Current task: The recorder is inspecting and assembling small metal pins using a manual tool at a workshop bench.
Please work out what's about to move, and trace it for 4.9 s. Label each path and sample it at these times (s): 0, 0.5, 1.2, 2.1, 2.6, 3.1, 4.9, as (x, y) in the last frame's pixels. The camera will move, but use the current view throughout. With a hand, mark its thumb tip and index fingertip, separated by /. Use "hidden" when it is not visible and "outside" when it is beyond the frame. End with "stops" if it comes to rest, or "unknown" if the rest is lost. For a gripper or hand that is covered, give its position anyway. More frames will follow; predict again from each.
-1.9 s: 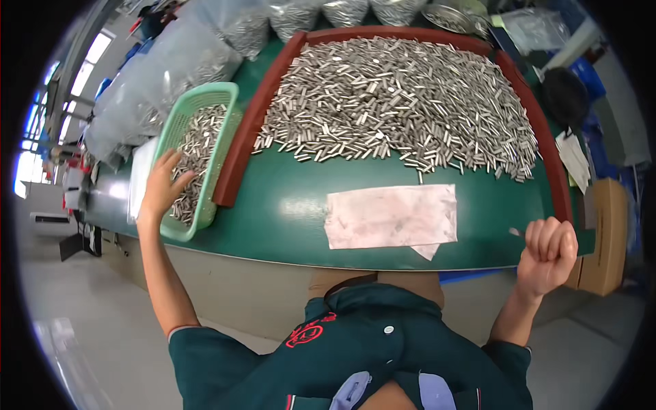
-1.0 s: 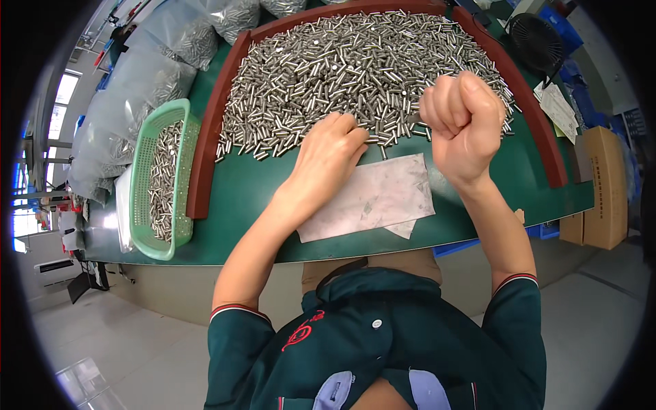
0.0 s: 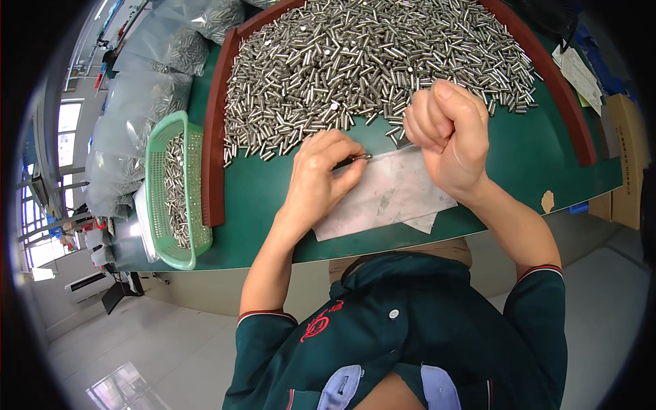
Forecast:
small metal scraper tool with wrapped handle: (420, 133) (413, 151) (403, 154) (392, 159) hidden hidden (396, 155)
small steel pin: (362, 158) (367, 175) (367, 176) (366, 176) (368, 175) (371, 175) (340, 156)
left hand: (358, 165)/(355, 158) (362, 180)/(357, 177) (363, 181)/(356, 180) (366, 180)/(358, 177) (364, 180)/(358, 175) (358, 171)/(359, 166) (331, 147)/(347, 157)
right hand: (432, 88)/(447, 133) (414, 100)/(429, 143) (413, 106)/(414, 151) (384, 125)/(391, 168) unknown

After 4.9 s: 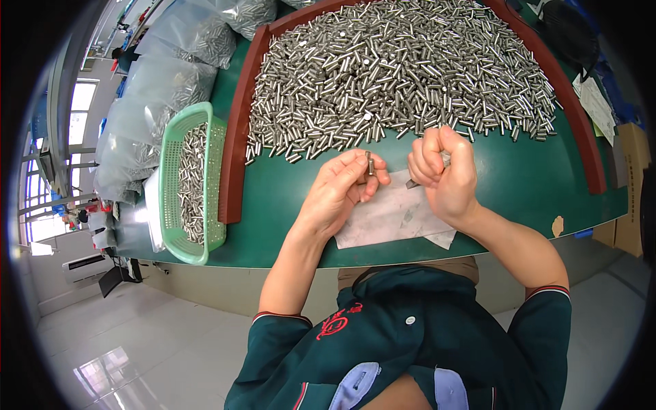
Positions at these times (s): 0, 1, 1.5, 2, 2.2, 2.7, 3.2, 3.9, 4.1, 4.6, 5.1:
small metal scraper tool with wrapped handle: (428, 172) (429, 174) (434, 174) (431, 175) (430, 175) (427, 180) (457, 141) (456, 149) (458, 149) (457, 146) hidden
small steel pin: hidden (392, 192) (397, 193) (397, 193) (397, 193) (397, 192) (351, 168) hidden hidden hidden hidden
small steel pin: hidden hidden hidden hidden hidden hidden hidden (382, 137) (382, 149) (370, 145) hidden
left hand: (364, 157)/(377, 168) (381, 198)/(377, 193) (391, 198)/(382, 200) (390, 198)/(382, 200) (390, 199)/(382, 200) (390, 195)/(385, 196) (346, 148)/(357, 154) (376, 144)/(374, 143) (379, 152)/(382, 147) (361, 138)/(372, 142) (365, 145)/(356, 141)

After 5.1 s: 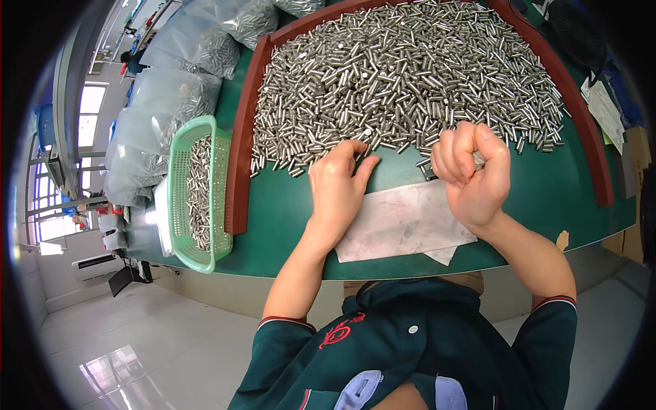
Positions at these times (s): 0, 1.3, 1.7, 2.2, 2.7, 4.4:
small metal scraper tool with wrapped handle: hidden (444, 178) (438, 179) (438, 183) (433, 186) hidden
small steel pin: hidden (408, 196) (407, 199) (409, 199) (396, 184) hidden
left hand: (368, 159)/(358, 155) (398, 202)/(393, 202) (400, 204)/(393, 204) (401, 204)/(394, 206) (389, 186)/(386, 185) (364, 160)/(367, 163)

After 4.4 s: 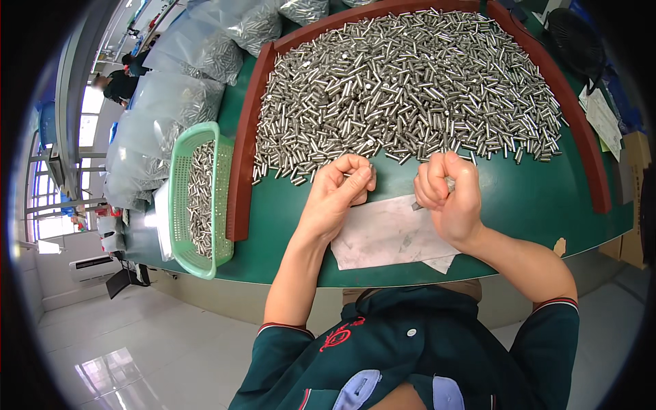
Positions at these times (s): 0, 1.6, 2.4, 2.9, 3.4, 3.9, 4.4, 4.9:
small steel pin: hidden (364, 160) (403, 212) (400, 211) (401, 211) (400, 211) (368, 188) hidden
left hand: (365, 170)/(369, 174) (357, 164)/(364, 156) (398, 212)/(396, 209) (393, 217)/(385, 216) (392, 217)/(386, 219) (391, 216)/(387, 217) (360, 190)/(367, 184) (374, 174)/(363, 171)

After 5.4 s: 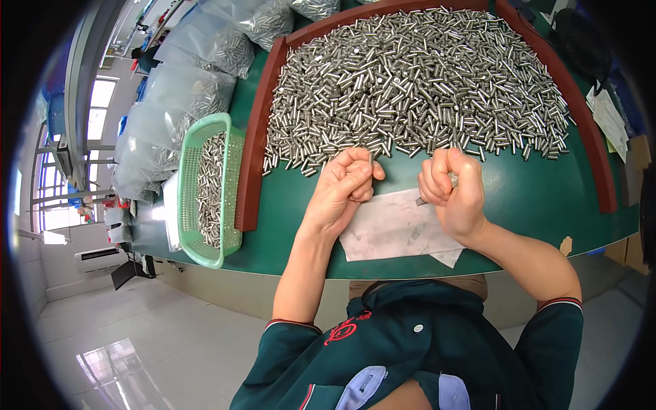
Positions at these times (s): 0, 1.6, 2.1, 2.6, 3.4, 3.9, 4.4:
small steel pin: hidden hidden (375, 164) (387, 180) (405, 204) stops
left hand: (363, 163)/(367, 160) (387, 164)/(376, 164) (369, 168)/(373, 165) unknown

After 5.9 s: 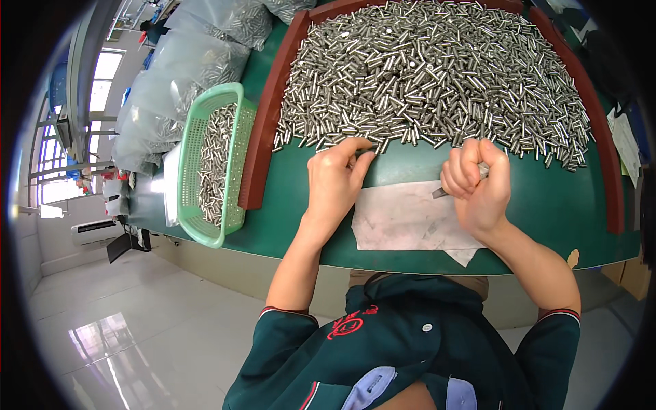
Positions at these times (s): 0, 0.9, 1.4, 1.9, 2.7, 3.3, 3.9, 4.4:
small metal scraper tool with wrapped handle: (459, 181) (458, 183) (466, 185) (461, 188) (457, 191) (454, 197) (457, 193) (459, 190)
small steel pin: hidden (391, 177) (425, 198) (424, 199) (424, 200) (423, 198) hidden hidden
left hand: (367, 154)/(363, 150) (387, 180)/(379, 177) (417, 204)/(412, 204) (415, 204)/(411, 203) (415, 206)/(410, 205) (414, 201)/(407, 203) (287, 158)/(305, 154) (317, 152)/(318, 138)
right hand: (477, 141)/(474, 181) (470, 143)/(471, 181) (485, 141)/(476, 185) (479, 143)/(470, 187) (476, 148)/(468, 192) (467, 163)/(460, 202) unknown

